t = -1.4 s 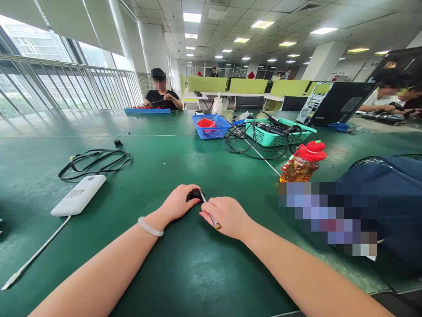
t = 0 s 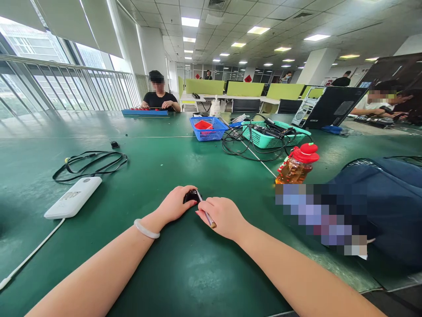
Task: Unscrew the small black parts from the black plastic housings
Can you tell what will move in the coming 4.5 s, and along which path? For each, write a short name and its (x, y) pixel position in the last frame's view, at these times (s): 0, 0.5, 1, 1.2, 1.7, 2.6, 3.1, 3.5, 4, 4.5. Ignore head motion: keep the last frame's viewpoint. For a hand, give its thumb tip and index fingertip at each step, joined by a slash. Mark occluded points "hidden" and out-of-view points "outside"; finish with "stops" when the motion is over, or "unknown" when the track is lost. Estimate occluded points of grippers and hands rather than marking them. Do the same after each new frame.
small screwdriver: (206, 209) (209, 201) (204, 218) (203, 215) (204, 209) (206, 206) (205, 202) (216, 192) (218, 192) (214, 198)
small black part: hidden hidden hidden hidden (198, 193) (200, 189) (220, 190) stops
right hand: (199, 210)/(203, 214) (204, 205)/(203, 204) (199, 219)/(199, 221) (200, 215)/(199, 217) (201, 211)/(199, 212) (201, 209)/(202, 211) (201, 208)/(196, 204) (211, 189)/(207, 196) (214, 183)/(212, 193) (207, 195)/(206, 203)

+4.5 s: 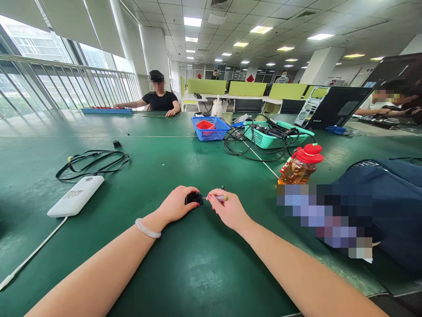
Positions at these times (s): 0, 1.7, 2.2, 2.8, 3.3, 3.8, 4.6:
small screwdriver: (216, 198) (209, 210) (209, 210) (209, 209) (211, 205) (214, 198) (212, 204)
right hand: (209, 195)/(208, 203) (202, 211)/(203, 216) (202, 211)/(204, 216) (202, 211)/(203, 215) (204, 204)/(202, 209) (208, 195)/(206, 203) (207, 200)/(205, 208)

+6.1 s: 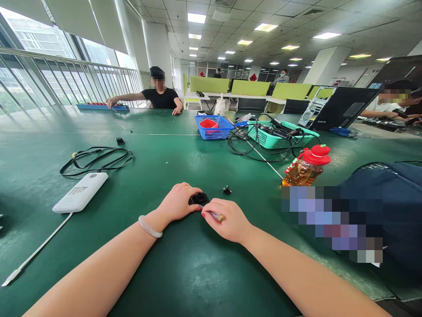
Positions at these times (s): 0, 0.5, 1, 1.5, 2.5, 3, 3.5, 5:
small screwdriver: (212, 213) (217, 200) (218, 199) (217, 201) (249, 182) (248, 183) hidden (235, 191)
left hand: (202, 206)/(203, 194) (203, 206)/(203, 194) (202, 204)/(203, 193) (201, 197)/(205, 183) (193, 196)/(203, 187) (198, 199)/(205, 192) (198, 198)/(203, 190) (211, 209)/(213, 201)
right hand: (205, 212)/(204, 217) (212, 194)/(209, 201) (213, 196)/(210, 201) (211, 201)/(207, 202) (252, 172)/(243, 182) (250, 173)/(242, 183) unknown

